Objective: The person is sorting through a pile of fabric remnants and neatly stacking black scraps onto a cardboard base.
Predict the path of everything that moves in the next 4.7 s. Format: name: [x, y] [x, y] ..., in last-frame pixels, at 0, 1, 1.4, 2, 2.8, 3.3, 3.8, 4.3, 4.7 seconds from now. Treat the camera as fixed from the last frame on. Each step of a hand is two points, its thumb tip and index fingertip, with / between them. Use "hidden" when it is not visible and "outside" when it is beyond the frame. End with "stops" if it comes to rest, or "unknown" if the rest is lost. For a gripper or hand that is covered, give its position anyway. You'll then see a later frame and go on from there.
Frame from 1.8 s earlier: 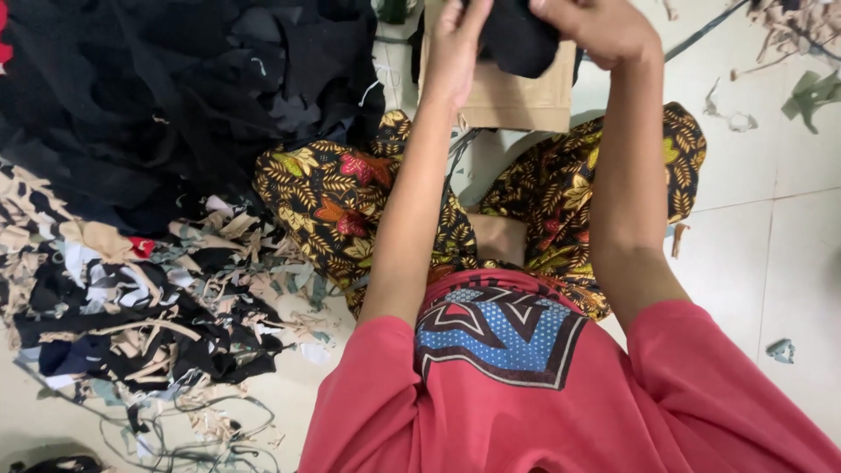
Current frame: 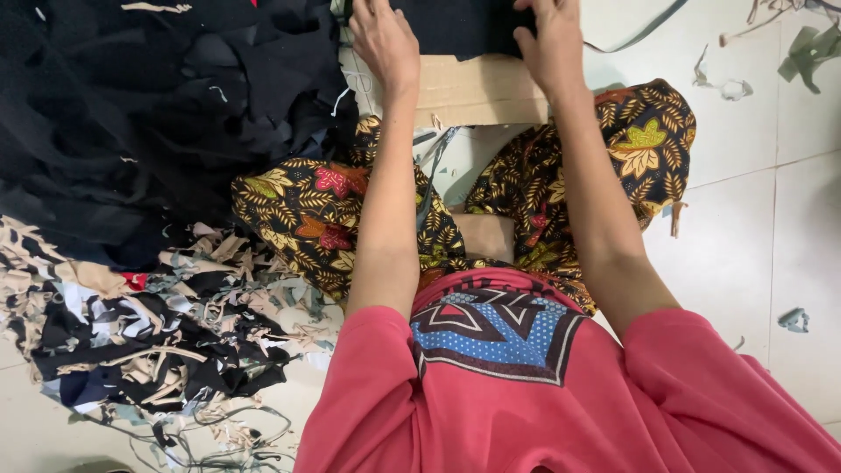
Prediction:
black fabric piece: [463, 21] [458, 21] [451, 22] [450, 18] [421, 45] [421, 45] [421, 45] [421, 45] hidden
black fabric piece: hidden hidden hidden hidden hidden [280, 49] [409, 51] [453, 78] [472, 70]
left hand: [393, 11]/outside outside/[383, 3] [378, 1]/[353, 7] [436, 28]/outside [318, 71]/[318, 61] [226, 59]/[206, 52] [337, 73]/[372, 59] [311, 68]/[309, 44] [462, 51]/[465, 24]
right hand: [522, 32]/[519, 11] [517, 44]/[506, 23] [524, 34]/[507, 15] [524, 26]/outside [358, 44]/[332, 21] unknown

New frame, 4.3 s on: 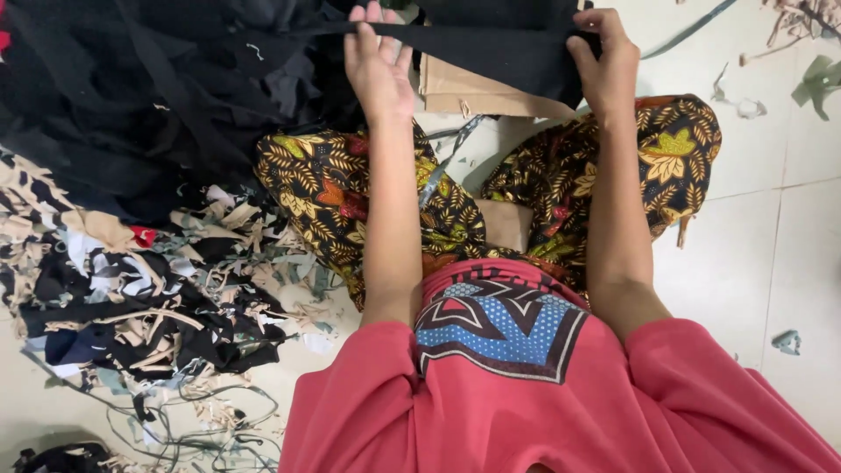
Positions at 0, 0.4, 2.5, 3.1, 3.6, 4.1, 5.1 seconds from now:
black fabric piece: [499, 55] [527, 41] hidden hidden [568, 35] [561, 65] [494, 59]
left hand: [362, 29]/[360, 8] [524, 17]/outside unknown
right hand: [576, 38]/[580, 23] [561, 49]/[555, 5] unknown

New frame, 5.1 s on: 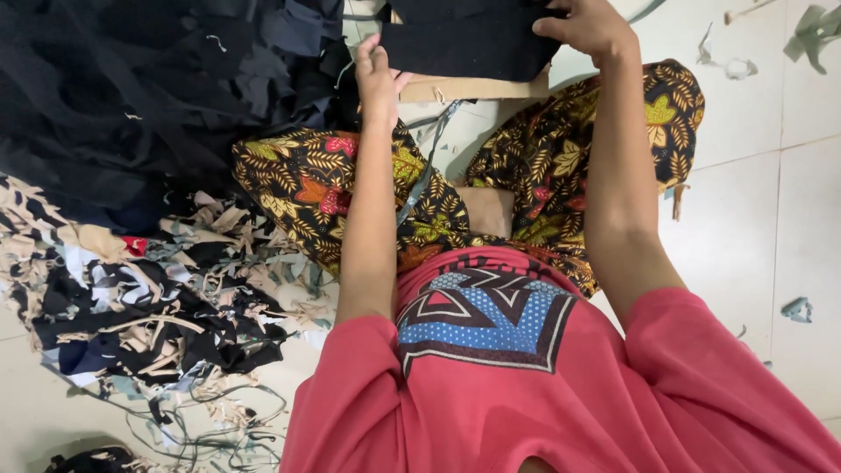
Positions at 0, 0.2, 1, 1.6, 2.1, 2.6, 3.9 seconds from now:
left hand: [377, 49]/[380, 35] [396, 39]/[390, 28] [447, 49]/[417, 10] [444, 44]/[404, 14] [463, 36]/outside [455, 28]/outside [290, 77]/[336, 61]
right hand: [537, 27]/outside [543, 24]/outside [544, 35]/[557, 1] [538, 27]/[527, 7] [517, 13]/outside [475, 19]/outside [386, 2]/[389, 15]

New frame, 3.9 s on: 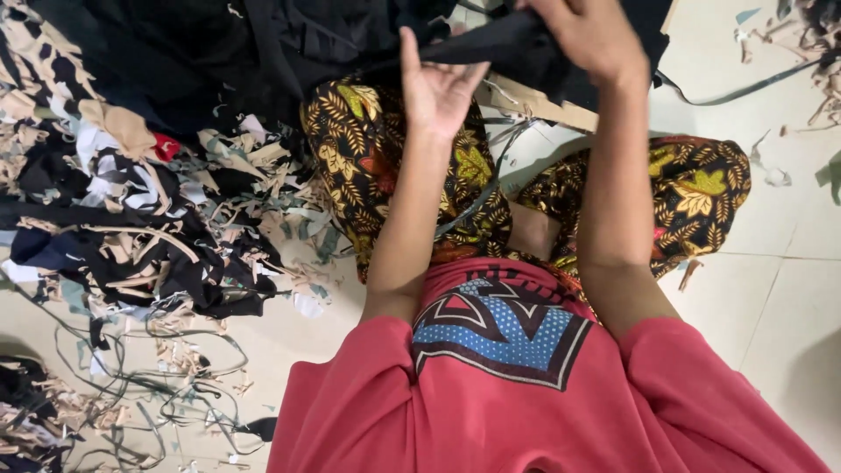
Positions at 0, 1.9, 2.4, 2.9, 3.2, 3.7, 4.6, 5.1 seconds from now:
black fabric piece: [506, 46] [622, 35] [584, 42] [575, 75] [552, 86] [554, 66] [549, 63] [561, 56]
left hand: [404, 30]/[450, 31] outside [535, 10]/outside [511, 51]/[509, 31] [487, 73]/[494, 67] [483, 63]/[474, 59] [474, 55]/[467, 60] [540, 65]/[543, 19]

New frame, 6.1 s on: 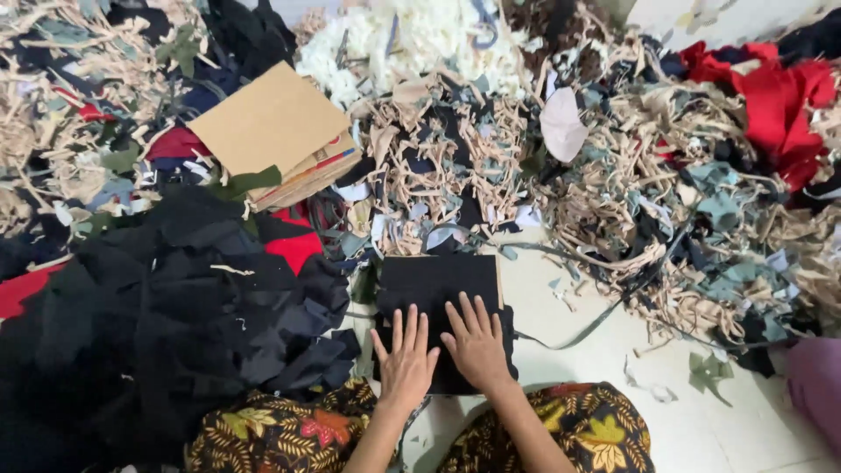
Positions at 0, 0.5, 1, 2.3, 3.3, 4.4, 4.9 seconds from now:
bunch of beige and teal fabric shreds: hidden hidden hidden [427, 186] [444, 301] [455, 314] [451, 311]
left hand: [437, 348]/[426, 316] [433, 326]/[408, 301] [429, 327]/[400, 311] [422, 199]/[411, 188] [434, 315]/[410, 292] [431, 311]/[413, 291] [429, 308]/[417, 278]
right hand: [443, 337]/[446, 306] [444, 332]/[452, 301] [444, 314]/[453, 286] [435, 198]/[440, 180] [452, 344]/[446, 315] [481, 288]/[477, 285] [476, 305]/[457, 284]

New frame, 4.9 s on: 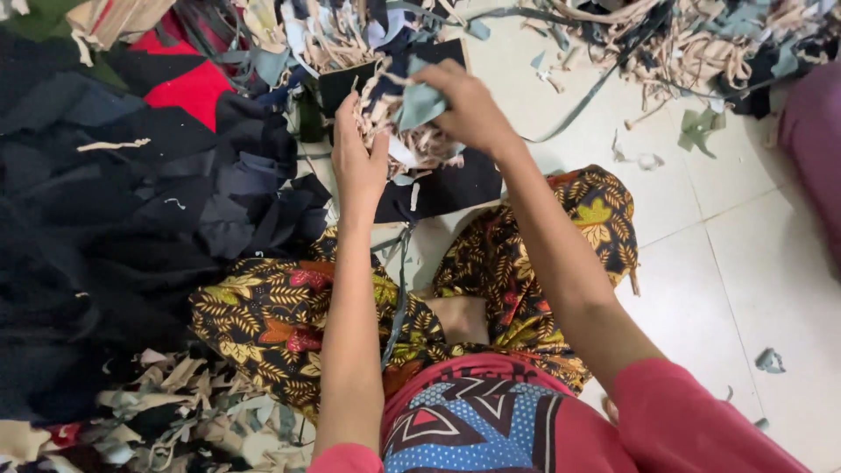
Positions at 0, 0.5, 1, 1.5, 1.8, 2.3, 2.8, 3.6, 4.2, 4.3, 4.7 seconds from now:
left hand: [382, 128]/[357, 93] [404, 151]/[392, 113] [372, 126]/[369, 113] [370, 122]/[360, 94] [403, 135]/[385, 94] [390, 149]/[382, 124] [389, 143]/[388, 118] [387, 145]/[381, 116] [390, 148]/[386, 118] stops
right hand: [438, 111]/[409, 88] [437, 129]/[426, 108] [429, 104]/[404, 85] [449, 110]/[430, 70] [424, 120]/[414, 97] [426, 138]/[426, 129] [445, 147]/[429, 145] [420, 120]/[414, 116] [411, 121]/[410, 112] [412, 124]/[409, 112] [405, 131]/[407, 118]

